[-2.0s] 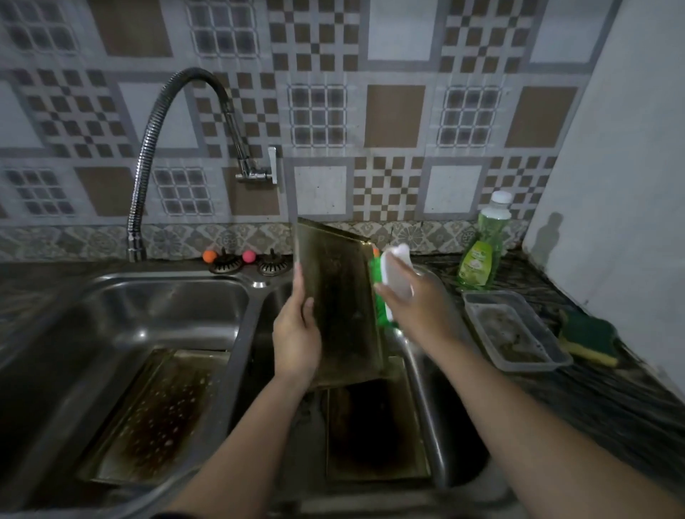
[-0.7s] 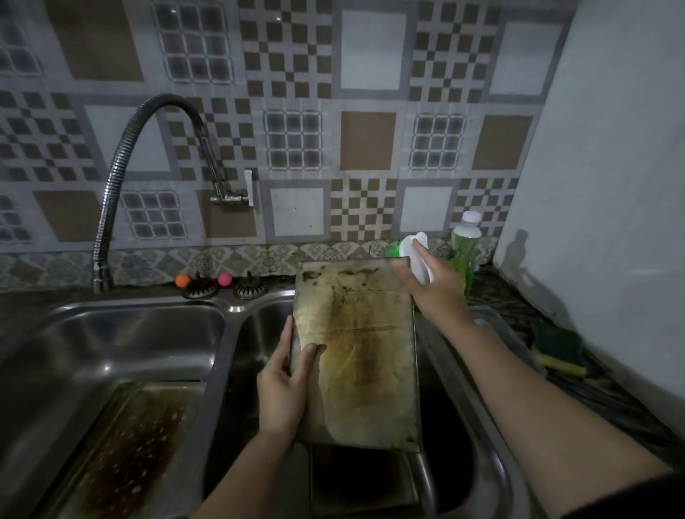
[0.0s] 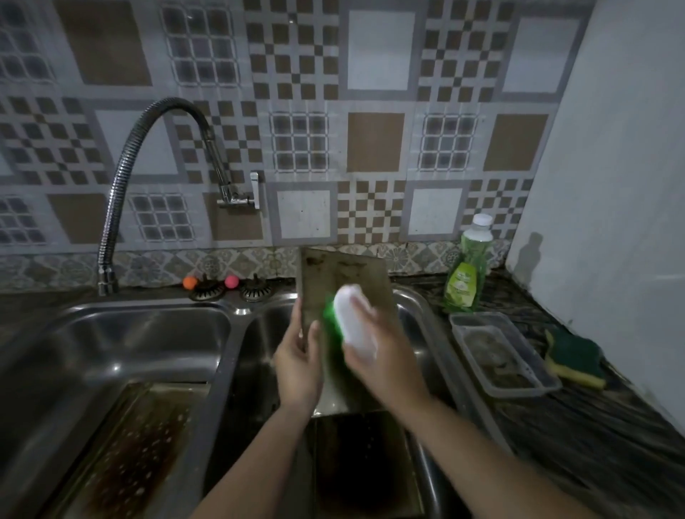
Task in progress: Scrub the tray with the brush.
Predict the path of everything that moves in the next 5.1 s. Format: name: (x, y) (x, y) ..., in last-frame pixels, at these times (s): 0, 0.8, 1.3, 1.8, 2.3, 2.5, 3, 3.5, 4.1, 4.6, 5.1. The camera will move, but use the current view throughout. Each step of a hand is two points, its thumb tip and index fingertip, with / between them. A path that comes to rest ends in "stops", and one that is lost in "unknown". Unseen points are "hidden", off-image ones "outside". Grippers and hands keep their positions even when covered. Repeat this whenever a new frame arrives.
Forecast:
white scrub brush with green bristles: (351, 319) (376, 249) (311, 210) (216, 296) (209, 339) (214, 344) (223, 348) (330, 340) (496, 333) (489, 336) (413, 354)
stained rectangular metal tray: (342, 330) (309, 312) (233, 268) (134, 393) (141, 443) (142, 454) stops
dark burnt rectangular metal tray: (366, 465) (366, 465) (366, 465) (366, 465) (366, 465) (366, 465) (366, 465) (366, 465) (361, 449) (368, 445) (361, 421)
left hand: (315, 326)/(298, 296) (270, 306)/(250, 275) (225, 293)/(214, 243) (125, 376)/(128, 344) (127, 438)/(109, 406) (132, 453)/(112, 418) (130, 442)/(122, 413) (267, 383)/(269, 357) (331, 438)/(328, 432) (328, 458)/(328, 420) (332, 405)/(324, 365)
right hand: (343, 341)/(353, 288) (363, 250)/(374, 227) (277, 205)/(318, 183) (187, 296)/(227, 276) (196, 349)/(223, 303) (200, 352)/(228, 307) (211, 355)/(235, 308) (316, 351)/(337, 304) (484, 335)/(498, 300) (482, 338)/(492, 304) (405, 360)/(414, 318)

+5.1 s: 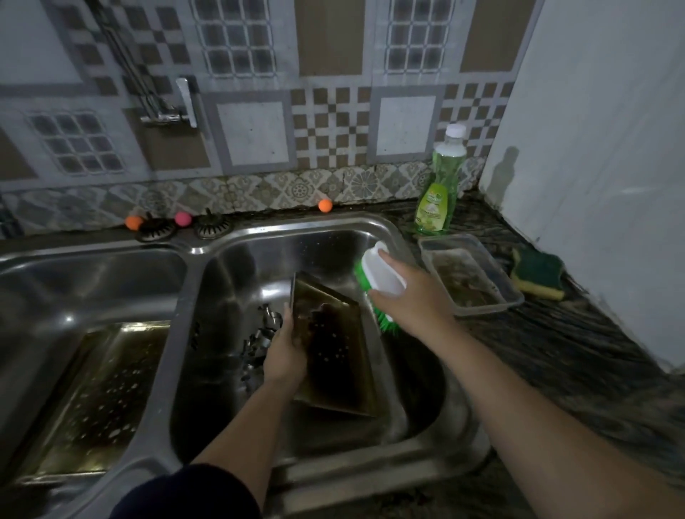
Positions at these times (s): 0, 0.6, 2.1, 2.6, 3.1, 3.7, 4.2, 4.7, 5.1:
white scrub brush with green bristles: (379, 280) (266, 233) (328, 188) (326, 168) (365, 177) (425, 224) (326, 171) (311, 183) (289, 214)
dark burnt rectangular metal tray: (332, 348) (292, 297) (263, 253) (295, 226) (308, 288) (318, 272) (355, 265) (308, 256) (194, 237)
left hand: (301, 336)/(290, 299) (234, 288)/(225, 251) (247, 272)/(219, 227) (286, 280)/(270, 238) (258, 287)/(229, 253) (275, 268)/(241, 237) (309, 238)/(292, 206) (257, 234)/(232, 203) (144, 232)/(104, 186)
right hand: (371, 287)/(380, 244) (256, 243)/(270, 197) (286, 185)/(330, 152) (286, 185)/(321, 140) (333, 193)/(365, 150) (415, 228)/(436, 183) (317, 178)/(335, 119) (299, 184)/(322, 131) (256, 226)/(280, 184)

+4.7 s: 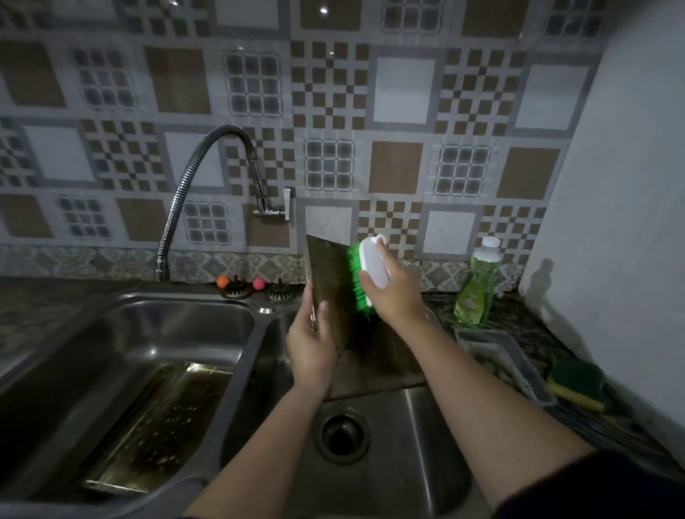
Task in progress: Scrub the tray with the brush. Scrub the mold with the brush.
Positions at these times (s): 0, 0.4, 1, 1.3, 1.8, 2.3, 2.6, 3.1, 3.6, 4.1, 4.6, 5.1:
white scrub brush with green bristles: (368, 270) (349, 290) (264, 284) (213, 313) (230, 346) (244, 354) (288, 349) (474, 333) (491, 343) (371, 356) (355, 342) (360, 339)
dark burnt rectangular metal tray: (359, 324) (277, 298) (201, 331) (147, 371) (162, 429) (167, 426) stops
metal cookie cutter mold: hidden hidden hidden hidden hidden hidden hidden hidden (317, 396) (335, 366) (318, 357) (326, 346)
left hand: (325, 302)/(311, 277) (253, 289)/(238, 257) (178, 316)/(190, 293) (138, 355)/(140, 332) (150, 418)/(131, 389) (161, 397)/(158, 385) (249, 358)/(256, 340) (316, 412)/(308, 394) (329, 413)/(322, 398) (349, 384)/(343, 352) (333, 375)/(322, 339) (332, 336)/(340, 342)
right hand: (360, 269)/(381, 235) (325, 295)/(346, 268) (240, 270)/(273, 250) (185, 299)/(227, 283) (215, 354)/(247, 313) (229, 359)/(259, 318) (275, 354)/(301, 314) (460, 335)/(473, 303) (480, 344)/(491, 313) (365, 375)/(368, 329) (352, 359)/(352, 317) (356, 352)/(366, 308)

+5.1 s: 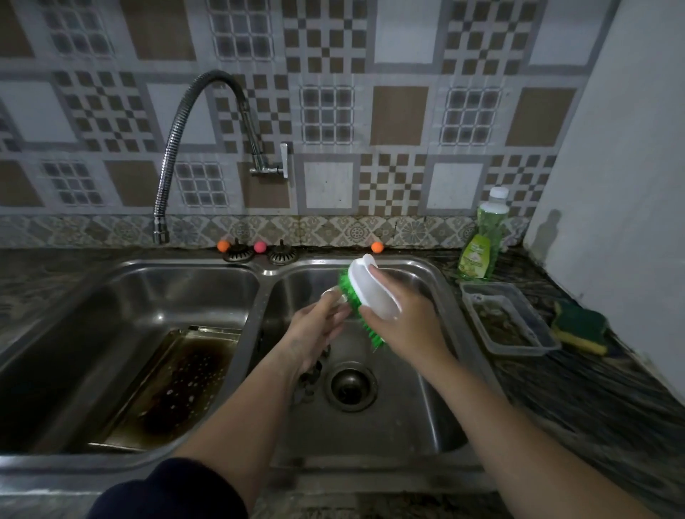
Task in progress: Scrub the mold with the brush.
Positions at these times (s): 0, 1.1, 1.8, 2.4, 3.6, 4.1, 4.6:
white scrub brush with green bristles: (368, 293) (285, 272) (253, 303) (287, 313) (452, 277) (472, 280) (397, 289)
metal cookie cutter mold: (335, 301) (274, 296) (189, 358) hidden (193, 374) stops
rounded metal cookie cutter mold: hidden hidden hidden hidden (340, 322) (394, 310) (376, 312)
left hand: (340, 292)/(348, 298) (285, 310)/(278, 289) (188, 372)/(190, 344) (232, 316)/(231, 305) (349, 336)/(329, 314) (405, 326)/(386, 295) (385, 323)/(371, 294)
right hand: (365, 305)/(373, 262) (277, 284)/(281, 242) (244, 314)/(257, 278) (280, 323)/(292, 288) (443, 285)/(458, 257) (463, 286)/(477, 259) (390, 303)/(397, 269)

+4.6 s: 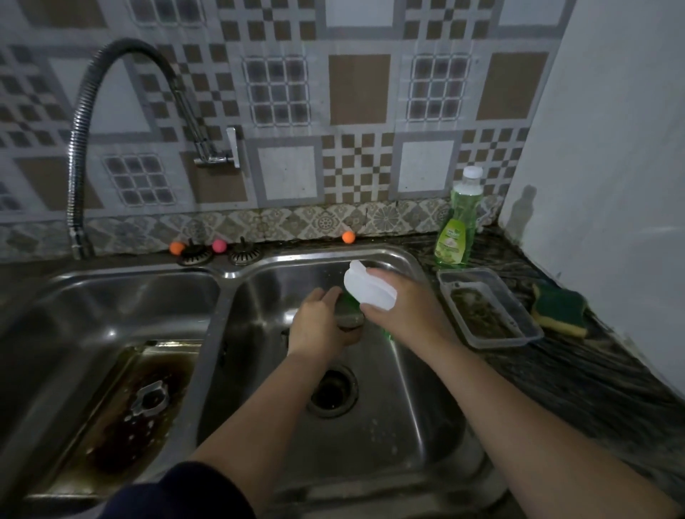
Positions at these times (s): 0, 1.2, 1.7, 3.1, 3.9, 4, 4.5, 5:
white scrub brush with green bristles: (368, 289) (185, 283) (187, 323) (348, 330) (460, 277) (414, 295) (372, 295) (376, 305)
rounded metal cookie cutter mold: (347, 316) (177, 315) (121, 409) (115, 414) stops
scalloped metal cookie cutter mold: hidden hidden hidden (282, 373) (369, 308) (369, 306) (345, 307) (334, 285)
left hand: (358, 325)/(342, 294) (181, 295)/(194, 305) (121, 432)/(116, 389) (290, 372)/(285, 363) (383, 317)/(362, 287) (384, 316)/(369, 296) (360, 317)/(354, 303) (341, 283)/(340, 271)
right hand: (362, 305)/(367, 266) (170, 288)/(193, 254) (174, 330)/(196, 295) (347, 347)/(351, 305) (454, 287)/(466, 251) (409, 310)/(418, 267) (369, 308)/(376, 266) (370, 299)/(381, 275)

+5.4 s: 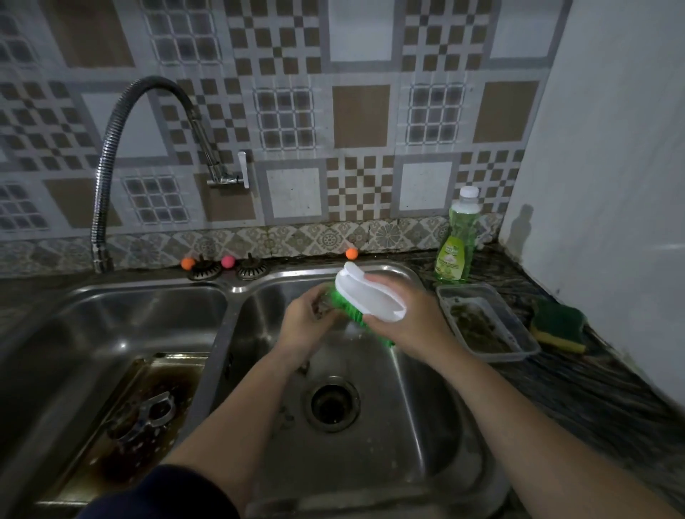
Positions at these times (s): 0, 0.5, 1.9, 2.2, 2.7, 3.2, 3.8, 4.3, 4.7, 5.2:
white scrub brush with green bristles: (367, 296) (341, 300) (274, 352) (302, 337) (343, 335) (400, 303) (455, 282) (368, 310) (327, 300) (250, 295)
scalloped metal cookie cutter mold: (327, 303) (309, 309) (160, 404) stops
curved metal cookie cutter mold: (295, 356) (295, 356) (295, 356) (295, 356) (298, 355) (323, 325) (379, 320) (333, 312) (290, 310) (250, 324)
left hand: (346, 316)/(340, 290) (324, 323)/(315, 286) (176, 369)/(172, 344) (257, 327)/(255, 307) (312, 370)/(293, 332) (342, 340)/(318, 308) (392, 341)/(367, 292) (356, 334)/(329, 293) (308, 331)/(287, 285) (262, 339)/(249, 284)
right hand: (363, 317)/(364, 274) (340, 321)/(340, 279) (267, 371)/(278, 329) (296, 358)/(305, 316) (339, 352)/(344, 317) (395, 319)/(401, 282) (447, 297)/(458, 263) (362, 318)/(367, 286) (320, 312)/(328, 276) (242, 311)/(256, 268)

